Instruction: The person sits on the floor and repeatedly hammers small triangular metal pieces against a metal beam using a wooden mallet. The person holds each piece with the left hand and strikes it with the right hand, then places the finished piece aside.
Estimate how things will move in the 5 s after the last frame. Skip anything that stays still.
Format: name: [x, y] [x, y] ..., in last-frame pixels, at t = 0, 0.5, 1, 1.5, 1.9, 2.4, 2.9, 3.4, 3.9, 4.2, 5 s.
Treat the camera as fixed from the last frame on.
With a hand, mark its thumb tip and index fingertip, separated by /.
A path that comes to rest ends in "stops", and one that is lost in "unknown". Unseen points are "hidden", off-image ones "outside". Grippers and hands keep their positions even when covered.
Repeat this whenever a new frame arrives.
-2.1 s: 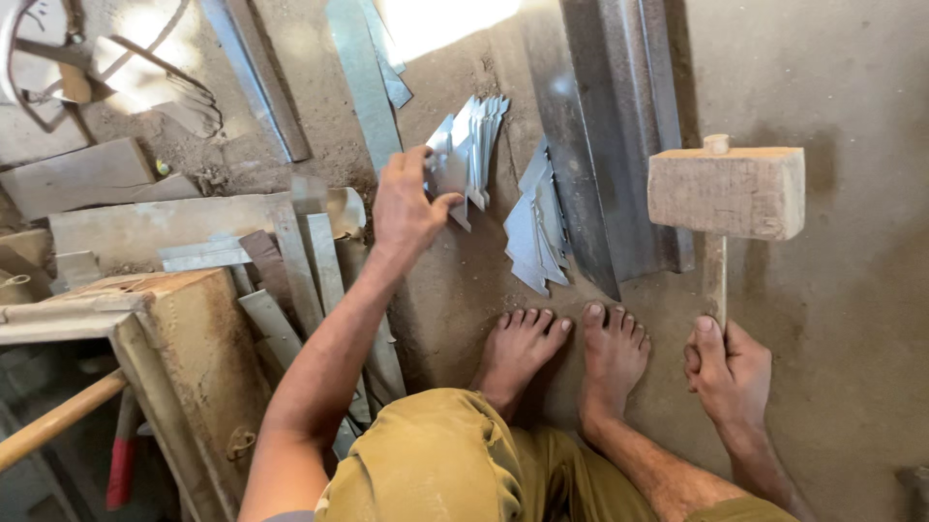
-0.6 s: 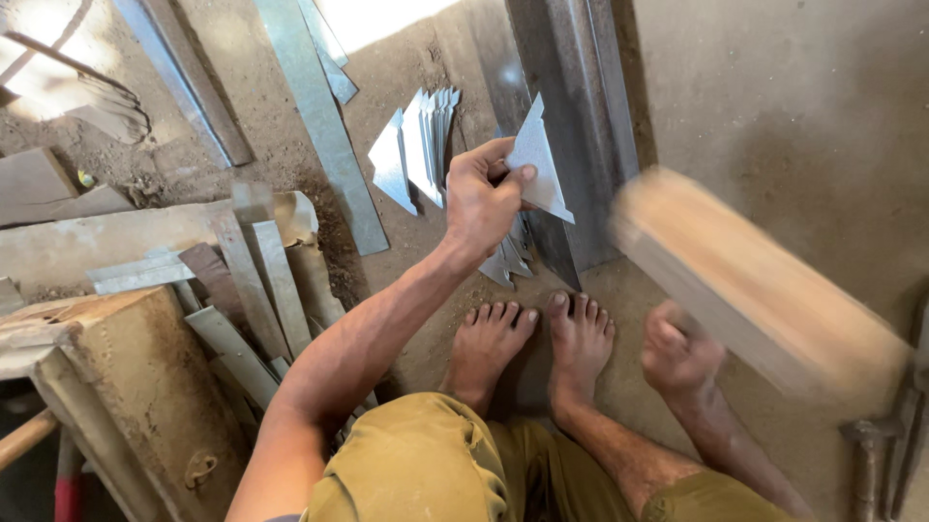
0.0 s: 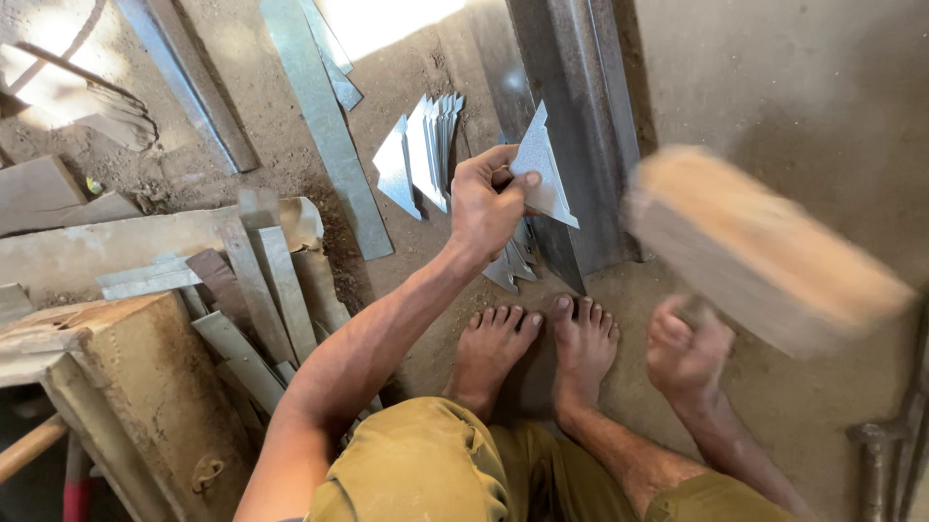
wooden mallet: [755, 258] [769, 168] [685, 192] [688, 190] [683, 195] [694, 160] [814, 244] [812, 322] [720, 173] [714, 167] [710, 185]
triangular metal piece: [541, 168] [542, 168] [482, 236] [482, 236] [482, 236] hidden hidden hidden hidden hidden hidden
triangular metal piece: hidden hidden hidden [395, 166] [379, 155] [535, 165] [539, 167] [540, 168] [541, 168] [541, 169] [500, 209]
left hand: [535, 174]/[541, 151] [536, 173]/[538, 151] [435, 193]/[408, 152] [388, 183]/[371, 167] [383, 174]/[370, 147] [531, 166]/[535, 145] [534, 175]/[533, 150] [537, 174]/[535, 149] [537, 173]/[536, 148] [538, 174]/[538, 150] [495, 216]/[481, 184]
right hand: [691, 324]/[665, 326] [693, 306]/[668, 299] [677, 302]/[660, 333] [675, 303]/[656, 328] [673, 308]/[655, 332] [684, 301]/[662, 320] [743, 374]/[712, 359] [682, 330]/[680, 329] [668, 301]/[663, 309] [666, 300]/[660, 311] [688, 304]/[674, 328]

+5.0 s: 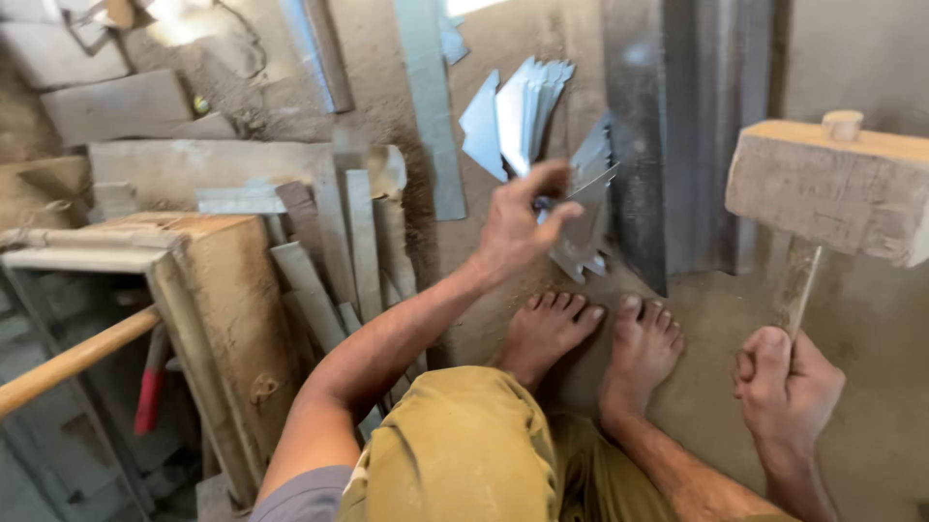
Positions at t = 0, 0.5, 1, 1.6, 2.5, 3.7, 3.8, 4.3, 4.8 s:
wooden mallet: [827, 203] [818, 208] [852, 192] [815, 280] [835, 240] [794, 208] [780, 199] outside [774, 195]
triangular metal piece: [581, 191] [547, 208] hidden hidden hidden hidden hidden hidden hidden
triangular metal piece: [482, 128] [492, 125] [639, 157] [641, 155] [639, 158] [554, 232] hidden hidden hidden
triangular metal piece: hidden hidden [504, 114] [504, 114] [504, 114] [568, 150] [621, 159] [637, 162] [637, 161]
left hand: [572, 198]/[564, 163] [498, 142]/[475, 117] [629, 163]/[637, 134] [630, 167]/[635, 135] [630, 170]/[638, 147] [555, 160]/[552, 128] [606, 168]/[613, 148] [627, 170]/[638, 151] [630, 167]/[639, 150]
right hand: [768, 329]/[744, 351] [759, 331]/[732, 352] [781, 335]/[748, 350] [716, 328]/[730, 335] [732, 305]/[737, 324] [749, 331]/[726, 355] [739, 325]/[719, 348] [844, 440]/[770, 407] [735, 326]/[735, 335]

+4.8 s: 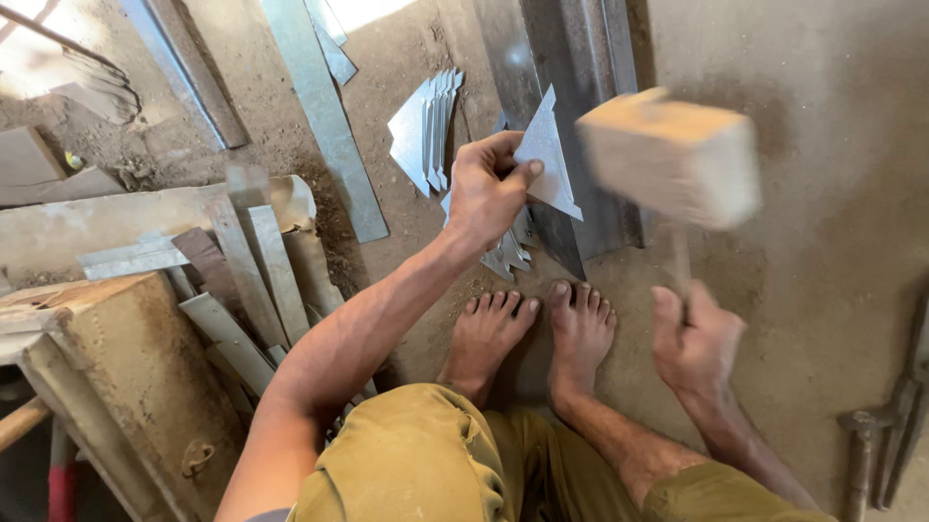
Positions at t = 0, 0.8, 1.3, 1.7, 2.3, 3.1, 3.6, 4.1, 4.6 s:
wooden mallet: [671, 168] [764, 214] [679, 180] [689, 177] [681, 172] [667, 165] [695, 227] [775, 187] [642, 158]
triangular metal piece: [546, 155] [547, 154] [474, 214] [474, 214] hidden hidden hidden hidden hidden
triangular metal piece: hidden hidden [409, 142] [402, 143] [463, 140] [535, 150] [544, 149] stops
left hand: [539, 162]/[545, 144] [540, 162]/[545, 143] [438, 163]/[402, 108] [405, 156]/[376, 120] [442, 149]/[443, 118] [533, 155]/[536, 137] [538, 155]/[543, 136] stops
right hand: [660, 294]/[663, 302] [671, 284]/[663, 297] [672, 293]/[661, 321] [675, 290]/[660, 320] [673, 292]/[662, 323] [657, 288]/[649, 311] [649, 292]/[665, 314] [695, 295]/[682, 309] [649, 285]/[654, 296]

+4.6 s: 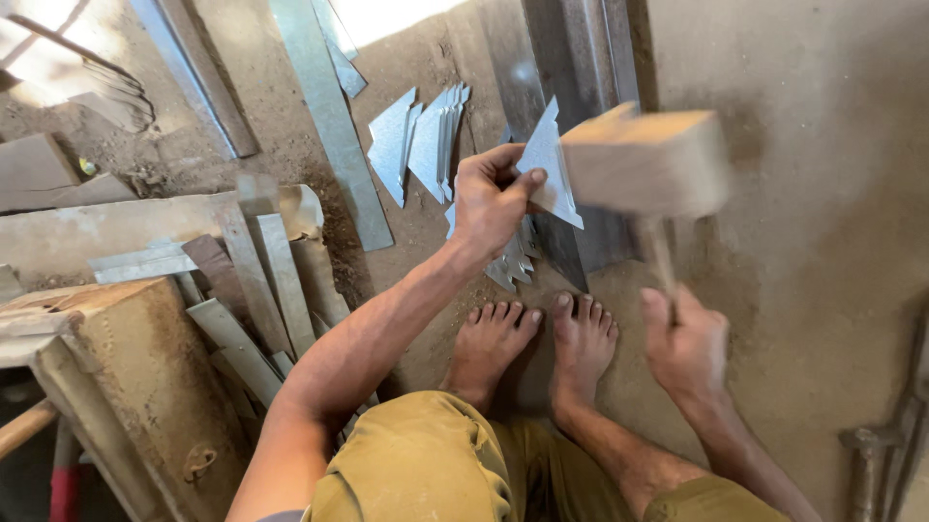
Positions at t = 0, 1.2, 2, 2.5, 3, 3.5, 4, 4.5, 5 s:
wooden mallet: [644, 174] [680, 198] [614, 188] [794, 253] [684, 150] [672, 178] [695, 185] [659, 180] [744, 260]
triangular metal piece: [547, 164] [480, 236] hidden hidden hidden hidden hidden hidden hidden
triangular metal piece: [390, 139] [454, 144] [543, 159] [545, 163] [547, 163] [547, 161] [481, 222] hidden hidden
triangular metal piece: hidden hidden [393, 152] [393, 152] [393, 152] [393, 152] [399, 141] [537, 174] [546, 168]
left hand: [543, 172]/[548, 151] [448, 169]/[436, 129] [541, 176]/[544, 147] [540, 177]/[542, 149] [541, 176]/[537, 150] [543, 173]/[544, 151] [403, 173]/[382, 122] [528, 181]/[533, 160] [540, 177]/[534, 145]
right hand: [650, 299]/[655, 310] [666, 311]/[652, 336] [637, 297]/[654, 317] [698, 323]/[682, 332] [662, 294]/[655, 306] [647, 283]/[659, 290] [677, 300]/[663, 331] [654, 297]/[645, 324] [670, 316]/[658, 323]

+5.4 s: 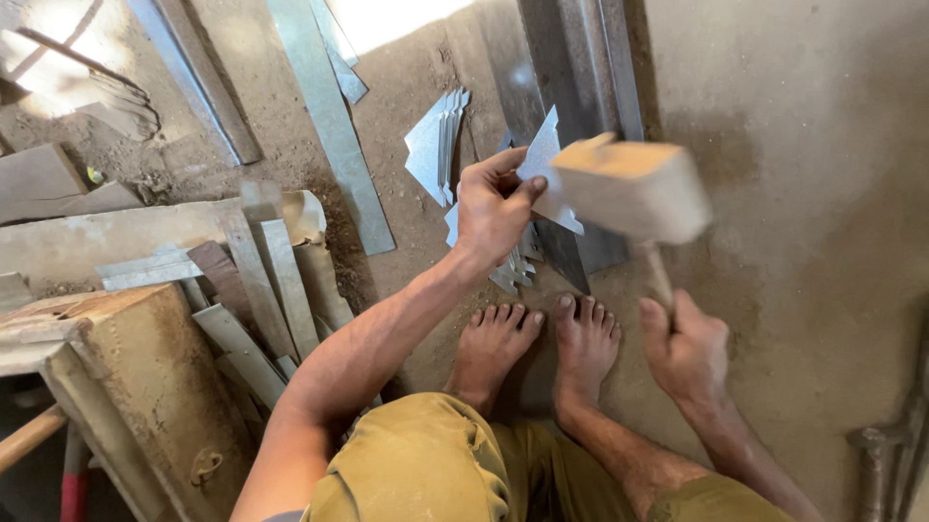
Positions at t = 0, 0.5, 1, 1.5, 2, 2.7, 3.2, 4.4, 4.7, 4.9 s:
wooden mallet: [631, 199] [802, 260] [679, 147] [708, 188] [684, 189] [664, 183] [692, 184] [667, 157] [649, 150] [693, 180]
triangular metal piece: [546, 171] [547, 173] [547, 173] [484, 228] [484, 228] hidden hidden hidden hidden hidden
triangular metal piece: hidden hidden hidden hidden [413, 150] [545, 168] [548, 170] [548, 170] [549, 169] [538, 203]
left hand: [544, 179]/[543, 149] [542, 181]/[544, 153] [544, 179]/[546, 153] [481, 196]/[462, 151] [415, 162]/[400, 136] [542, 177]/[545, 160] [542, 177]/[544, 156] [545, 177]/[547, 157] [545, 180]/[546, 159] [517, 205]/[506, 169]
right hand: [643, 310]/[655, 324] [703, 328]/[678, 327] [664, 291]/[660, 306] [689, 303]/[675, 336] [673, 306]/[660, 334] [664, 309]/[654, 336] [671, 310]/[674, 315] [659, 299]/[653, 319] [655, 285]/[656, 308] [676, 299]/[668, 334]

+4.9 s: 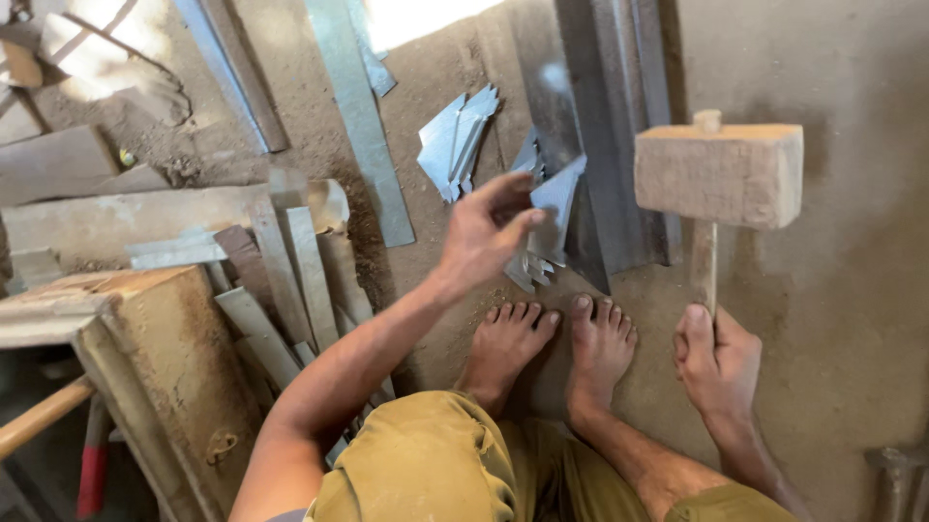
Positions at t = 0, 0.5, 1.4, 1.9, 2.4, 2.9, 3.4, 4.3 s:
wooden mallet: [717, 186] [712, 197] [671, 184] [822, 300] [798, 177] [655, 156] [701, 196] [691, 176]
triangular metal piece: [557, 203] [512, 243] hidden hidden hidden hidden hidden hidden
triangular metal piece: [440, 142] [445, 151] [568, 164] [568, 164] [568, 165] [567, 164] [498, 225] hidden
triangular metal piece: hidden hidden hidden hidden hidden hidden [447, 143] [560, 160]
left hand: [537, 203]/[527, 167] [447, 162]/[430, 129] [566, 174]/[570, 152] [564, 175]/[568, 156] [565, 172]/[570, 153] [568, 174]/[571, 154] [445, 170]/[430, 116] [556, 168]/[561, 150]
right hand: [695, 305]/[684, 340] [691, 314]/[675, 342] [675, 308]/[676, 322] [717, 344]/[690, 338] [709, 300]/[693, 316] [660, 290]/[666, 309] [689, 310]/[673, 336] [684, 297]/[672, 327]

